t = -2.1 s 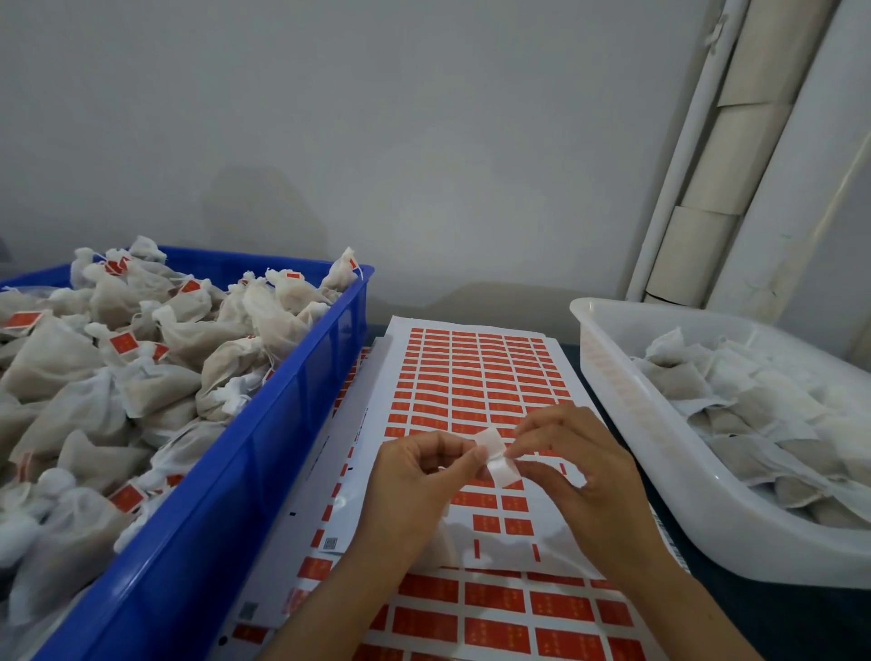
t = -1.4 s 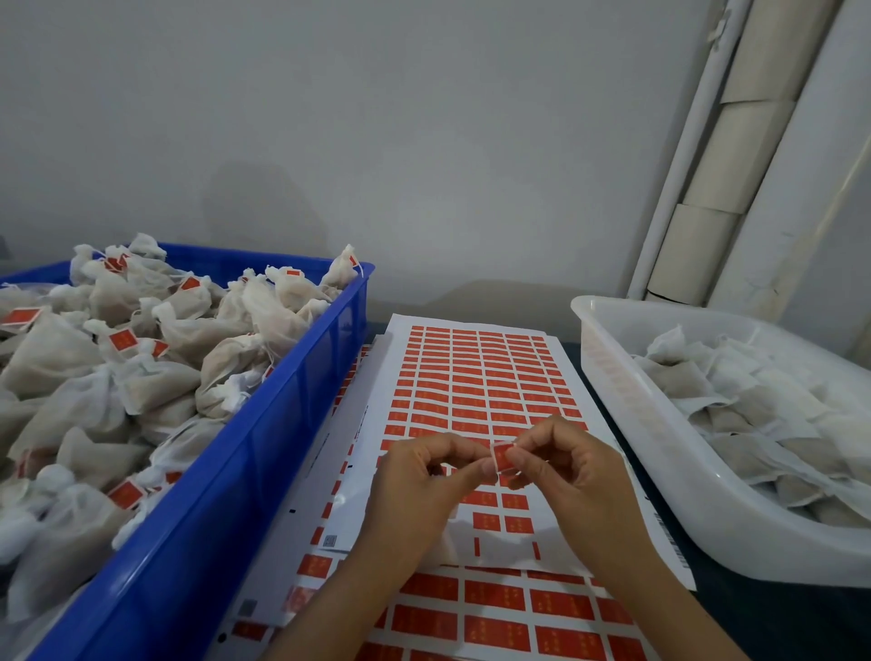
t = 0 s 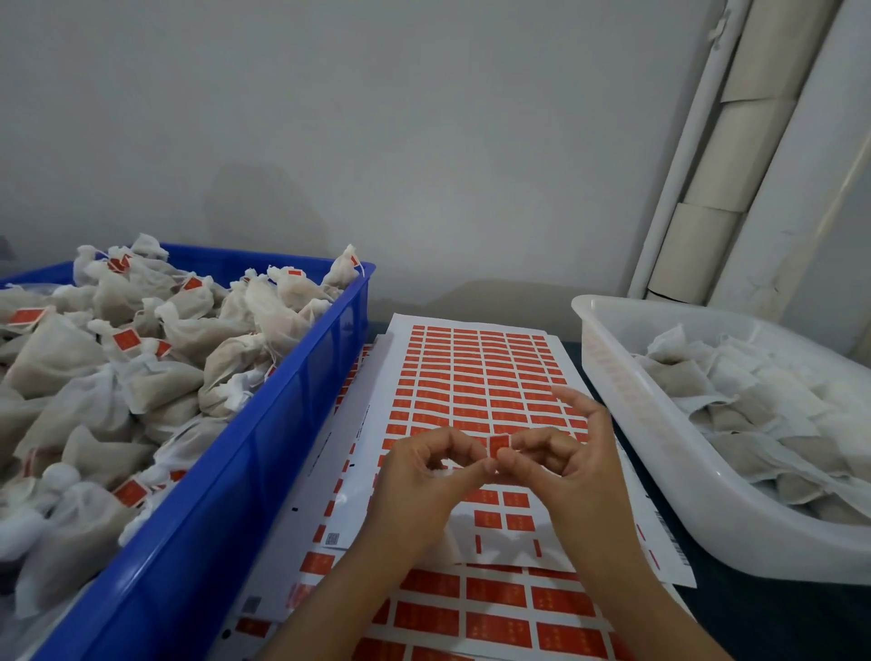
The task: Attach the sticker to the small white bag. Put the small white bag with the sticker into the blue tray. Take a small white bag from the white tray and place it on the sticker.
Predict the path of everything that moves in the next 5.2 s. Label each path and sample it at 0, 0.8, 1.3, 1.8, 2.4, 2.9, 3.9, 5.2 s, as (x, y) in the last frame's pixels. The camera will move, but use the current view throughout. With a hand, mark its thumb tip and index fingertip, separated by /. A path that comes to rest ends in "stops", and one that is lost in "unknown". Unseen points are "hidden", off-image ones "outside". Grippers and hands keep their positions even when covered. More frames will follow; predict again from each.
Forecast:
small white bag: (441, 545) (440, 527) (438, 492) (248, 273) (219, 305) (195, 331) stops
red sticker: (501, 447) (514, 441) (468, 466) hidden hidden hidden hidden hidden
small white bag: (679, 377) (679, 377) (679, 377) (679, 377) (679, 377) (679, 377) (675, 379) (523, 425)
left hand: (497, 454)/(493, 460) (487, 470)/(470, 447) (442, 495)/(436, 472) (268, 280)/(259, 294) (314, 265)/(289, 244) (448, 418)/(457, 420) (463, 440)/(469, 447) (532, 438)/(523, 400)
right hand: (500, 446)/(537, 398) (517, 434)/(511, 461) (515, 442)/(491, 473) (503, 450)/(487, 489) (502, 450)/(487, 484) (526, 425)/(508, 449) (700, 414)/(693, 387) (526, 372)/(527, 375)

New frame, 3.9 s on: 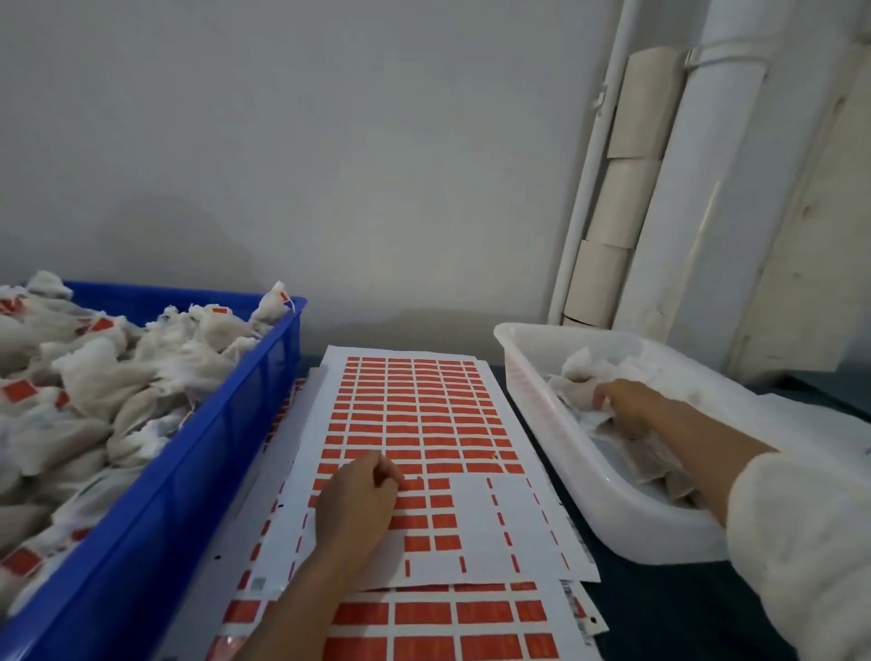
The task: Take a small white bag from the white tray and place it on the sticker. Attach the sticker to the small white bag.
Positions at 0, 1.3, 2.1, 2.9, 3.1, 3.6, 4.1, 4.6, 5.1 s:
small white bag: (584, 395) (446, 449) (427, 488) (411, 496) (409, 498) (326, 506) (326, 548) (382, 520) (383, 529)
left hand: (393, 468)/(399, 475) (450, 461)/(444, 426) (455, 464)/(428, 449) (421, 440)/(425, 451) (414, 443)/(421, 463) (327, 423)/(338, 449) (334, 465)/(341, 473) (438, 546)/(416, 498) (425, 539)/(412, 505)
right hand: (603, 425)/(597, 402) (446, 399)/(447, 402) (447, 448)/(442, 446) (451, 455)/(461, 457) (453, 456)/(461, 464) (383, 541)/(395, 465) (404, 601)/(401, 512) (441, 611)/(429, 558) (425, 608)/(424, 554)

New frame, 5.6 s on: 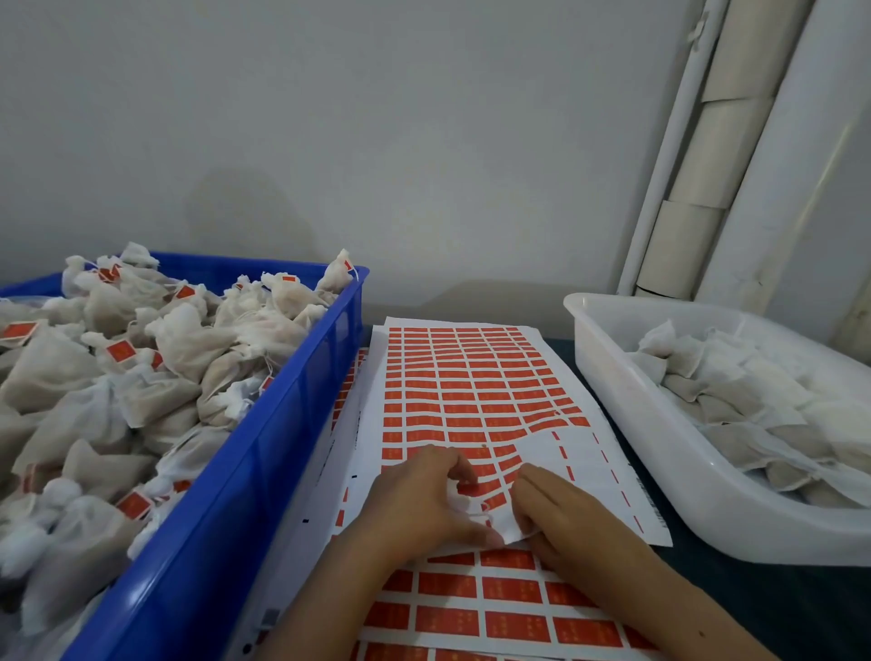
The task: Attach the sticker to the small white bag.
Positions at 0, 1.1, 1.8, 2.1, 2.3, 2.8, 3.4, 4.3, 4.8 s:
small white bag: (456, 504) (442, 508) (442, 515) (441, 514) (443, 515) (440, 514) (430, 541) (427, 546) (424, 535)
red sticker: (498, 499) (477, 487) (462, 484) (462, 487) (462, 487) (465, 487) (494, 495) (506, 490) (525, 446)
left hand: (506, 531)/(484, 469) (483, 487)/(469, 488) (477, 486)/(463, 475) (479, 486)/(464, 477) (476, 486)/(462, 476) (482, 494)/(464, 478) (481, 506)/(467, 482) (482, 506)/(466, 484) (440, 405)/(450, 431)
right hand: (491, 546)/(504, 519) (473, 482)/(474, 471) (462, 465)/(469, 475) (465, 483)/(465, 483) (466, 482)/(468, 488) (466, 468)/(467, 473) (476, 503)/(471, 492) (517, 465)/(520, 476) (544, 438)/(529, 436)

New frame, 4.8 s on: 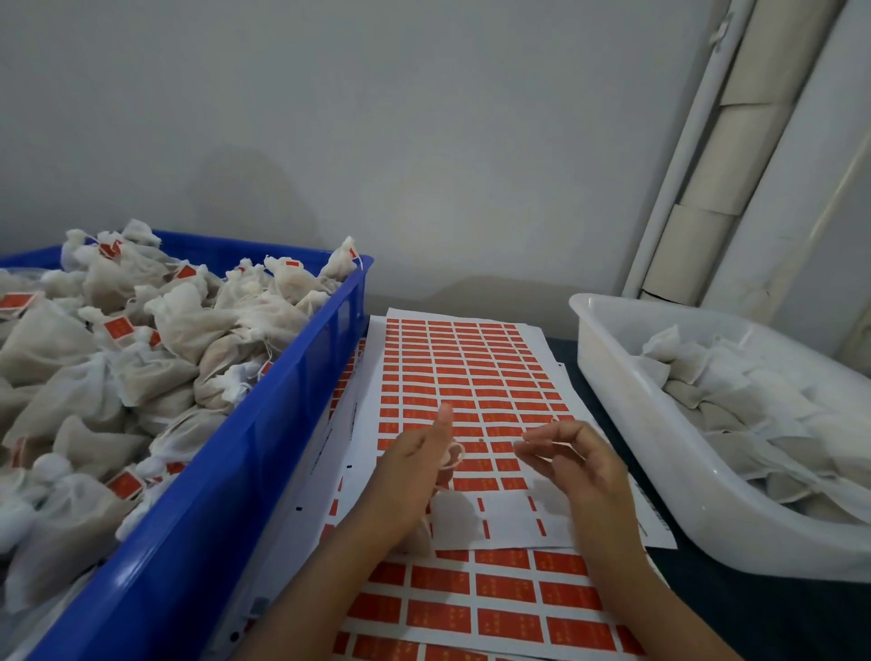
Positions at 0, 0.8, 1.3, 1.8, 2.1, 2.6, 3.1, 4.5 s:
small white bag: (419, 529) (433, 546) (434, 532) (441, 537) (446, 542) (445, 535) (451, 531) (456, 541)
red sticker: (528, 444) (512, 464) (542, 442) (537, 435) (506, 460) (496, 454) (552, 406) (501, 438)
left hand: (441, 398)/(450, 425) (505, 452)/(503, 474) (459, 426)/(467, 436) (478, 427)/(481, 431) (492, 438)/(493, 441) (475, 426)/(472, 427) (471, 423)/(471, 425) (493, 444)/(494, 434)
right hand: (545, 438)/(530, 434) (504, 463)/(493, 449) (541, 432)/(544, 422) (535, 429)/(551, 401) (504, 446)/(506, 403) (494, 451)/(504, 453) (571, 411)/(559, 417) (506, 441)/(497, 454)

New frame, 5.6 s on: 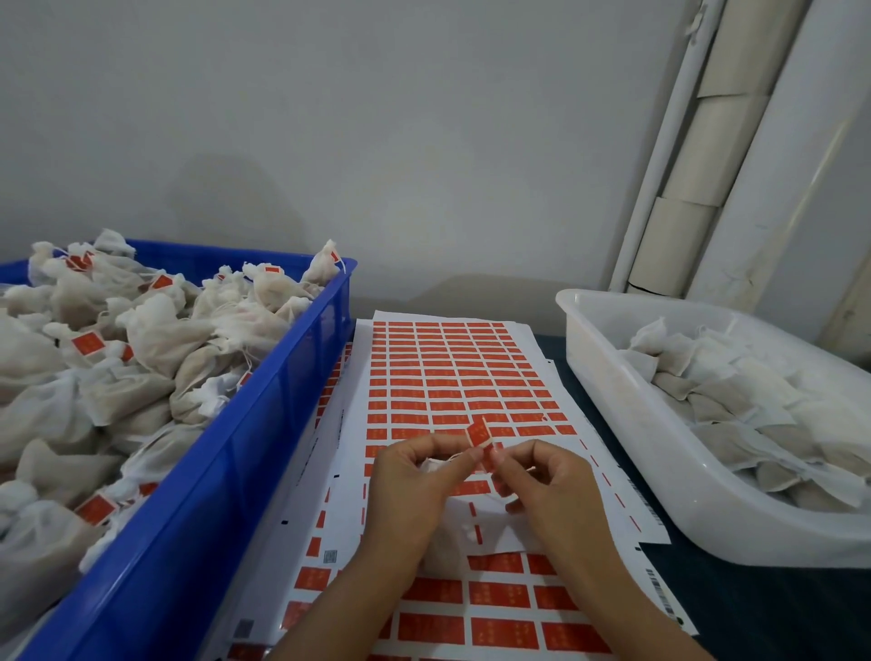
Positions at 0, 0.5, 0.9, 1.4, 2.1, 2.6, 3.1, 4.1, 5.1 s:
red sticker: (483, 442) (487, 452) (491, 455) (491, 456) (487, 460) (493, 472) (484, 463) (498, 468) (499, 465)
left hand: (480, 443)/(476, 442) (482, 447)/(485, 453) (487, 453)/(488, 455) (486, 452)/(485, 454) (471, 435)/(478, 431) (482, 447)/(485, 450) (469, 448)/(471, 449) (491, 461)/(493, 465) (499, 468)/(497, 479)
right hand: (493, 442)/(492, 457) (518, 425)/(496, 430) (511, 435)/(503, 464) (508, 436)/(504, 463) (507, 441)/(500, 458) (513, 458)/(505, 446) (512, 458)/(506, 433) (499, 456)/(502, 468) (494, 460)/(501, 471)

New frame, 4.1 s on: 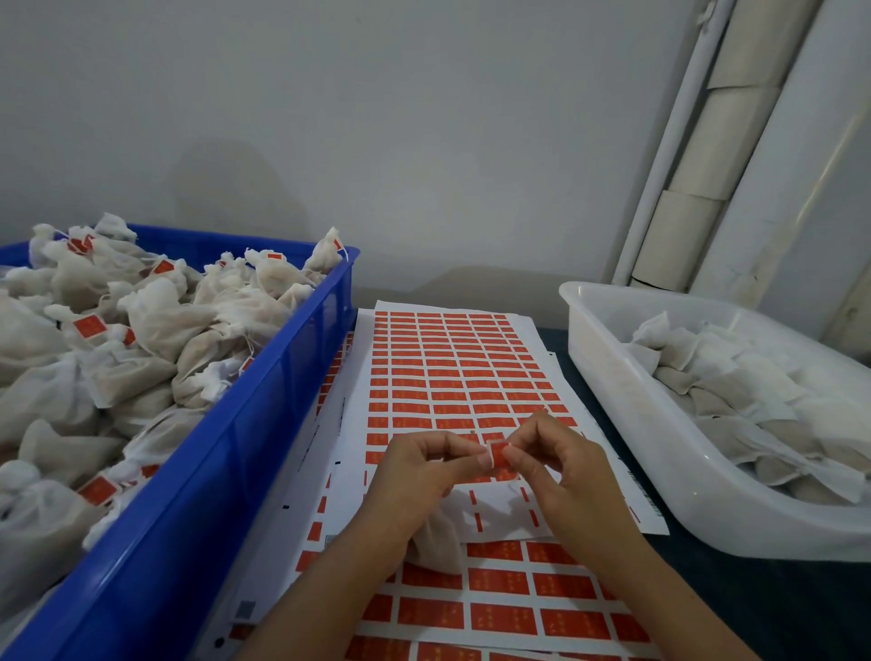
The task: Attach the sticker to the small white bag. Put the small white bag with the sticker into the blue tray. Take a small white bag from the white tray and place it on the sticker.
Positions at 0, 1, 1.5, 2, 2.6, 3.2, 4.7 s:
small white bag: (435, 541) (443, 544) (440, 539) (442, 539) (434, 515) (332, 286) (197, 346)
red sticker: (499, 457) (500, 454) (497, 448) (500, 459) (505, 450) (368, 272) hidden
left hand: (492, 450)/(494, 454) (500, 457)/(498, 468) (498, 455)/(498, 463) (496, 462)/(497, 470) (444, 507)/(431, 493) (329, 271)/(316, 294) (476, 416)/(482, 412)
right hand: (500, 445)/(503, 457) (495, 449)/(502, 460) (503, 439)/(497, 447) (502, 436)/(496, 466) (513, 436)/(500, 458) (510, 438)/(493, 453) (520, 430)/(509, 442)

